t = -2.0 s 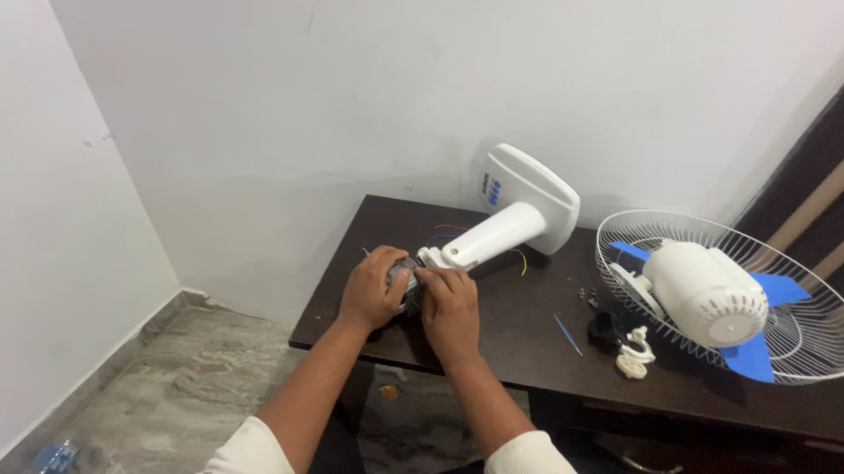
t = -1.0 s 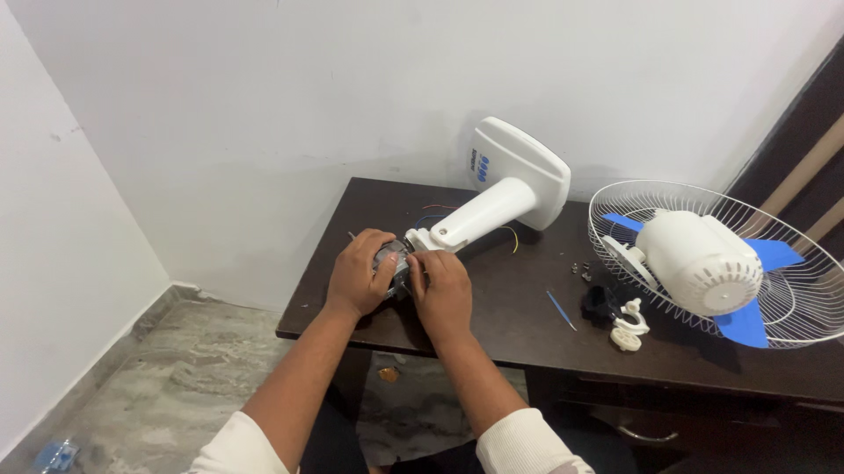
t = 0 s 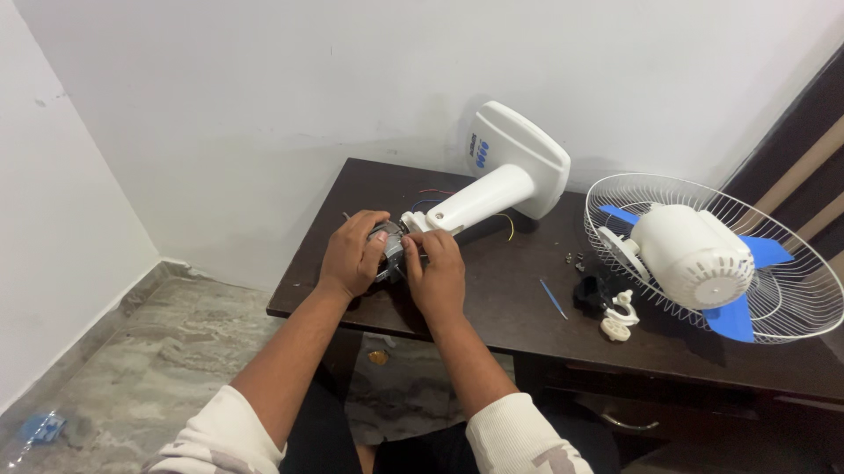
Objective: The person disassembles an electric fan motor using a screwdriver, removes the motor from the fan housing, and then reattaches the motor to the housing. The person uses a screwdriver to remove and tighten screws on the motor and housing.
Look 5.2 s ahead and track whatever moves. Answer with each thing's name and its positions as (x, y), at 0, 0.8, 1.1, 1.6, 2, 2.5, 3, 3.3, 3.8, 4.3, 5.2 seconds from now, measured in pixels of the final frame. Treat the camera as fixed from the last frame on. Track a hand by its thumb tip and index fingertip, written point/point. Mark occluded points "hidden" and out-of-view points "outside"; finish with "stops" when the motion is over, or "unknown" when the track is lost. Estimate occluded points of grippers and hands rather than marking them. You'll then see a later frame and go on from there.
green-handled screwdriver: hidden hidden hidden (430, 268) (430, 268) (430, 268) (430, 268) (430, 268) (430, 268) (440, 286) (402, 279)
long metal screw: hidden hidden hidden (408, 244) (443, 232) (559, 272) hidden hidden hidden hidden hidden
left hand: (380, 235)/(385, 217) (374, 225)/(382, 217) (373, 225)/(381, 219) (374, 225)/(383, 219) (375, 227)/(385, 220) (381, 228)/(388, 220) (378, 227)/(388, 221) (380, 226)/(388, 219) (379, 227)/(387, 219) (358, 213)/(375, 210) (373, 218)/(386, 218)
right hand: (405, 241)/(409, 240) (405, 244)/(410, 241) (405, 246)/(411, 242) (410, 247)/(417, 247) (443, 246)/(447, 248) (555, 280)/(562, 284) (570, 292)/(573, 295) (576, 291)/(578, 286) (482, 285)/(480, 275) (439, 298)/(453, 279) (405, 275)/(402, 285)

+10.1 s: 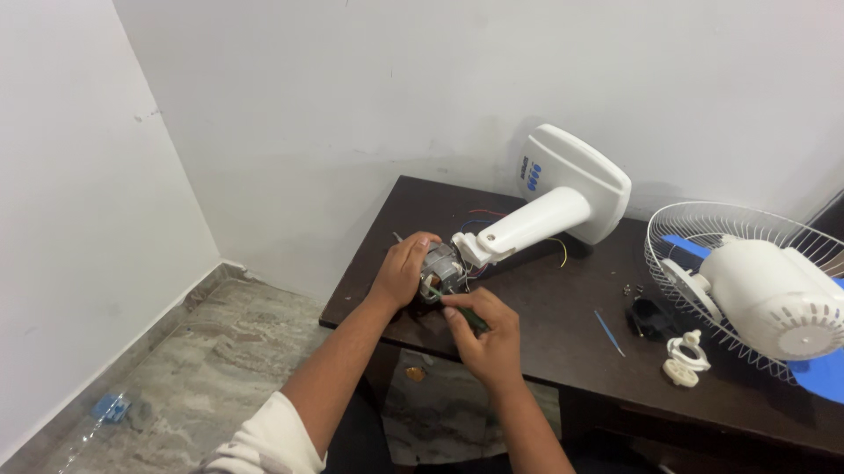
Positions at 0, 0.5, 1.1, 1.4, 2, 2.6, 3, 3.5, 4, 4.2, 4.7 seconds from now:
left hand: (422, 237)/(438, 243) (416, 251)/(411, 238) (411, 277)/(410, 258) (426, 289)/(410, 254) (428, 286)/(409, 258) (427, 284)/(406, 256) stops
right hand: (451, 309)/(447, 300) (464, 299)/(458, 293) (459, 302)/(456, 296) (460, 294)/(457, 292) (468, 287)/(457, 293) (451, 298)/(450, 291) (446, 303)/(448, 295) stops

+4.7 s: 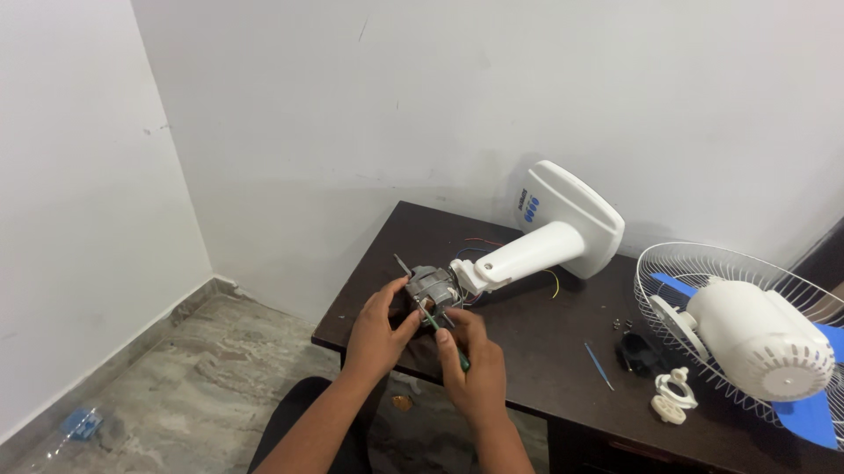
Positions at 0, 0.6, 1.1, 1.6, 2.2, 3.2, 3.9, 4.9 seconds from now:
green-handled screwdriver: (450, 342) (447, 347) (451, 346) (451, 342) (451, 340) (451, 338) (452, 342) (474, 340)
right hand: (442, 331)/(448, 317) (434, 336)/(441, 338) (439, 335)/(445, 336) (443, 332)/(447, 334) (442, 339)/(439, 330) (443, 331)/(447, 327) (439, 340)/(441, 327) (460, 335)/(460, 325)

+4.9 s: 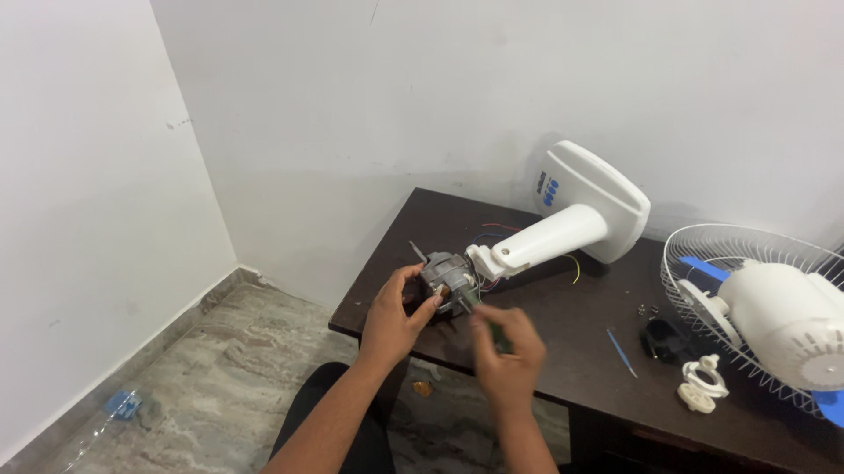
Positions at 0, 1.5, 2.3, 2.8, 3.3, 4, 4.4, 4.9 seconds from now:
green-handled screwdriver: (491, 324) (517, 289) stops
left hand: (437, 301)/(419, 271) (430, 296)/(425, 250) (433, 294)/(429, 259) stops
right hand: (477, 319)/(477, 310) (446, 298)/(453, 288) (442, 292)/(451, 288) (444, 295)/(452, 287) (446, 290)/(452, 285) (450, 287)/(457, 286) (449, 290)/(456, 287) (444, 292)/(456, 284)

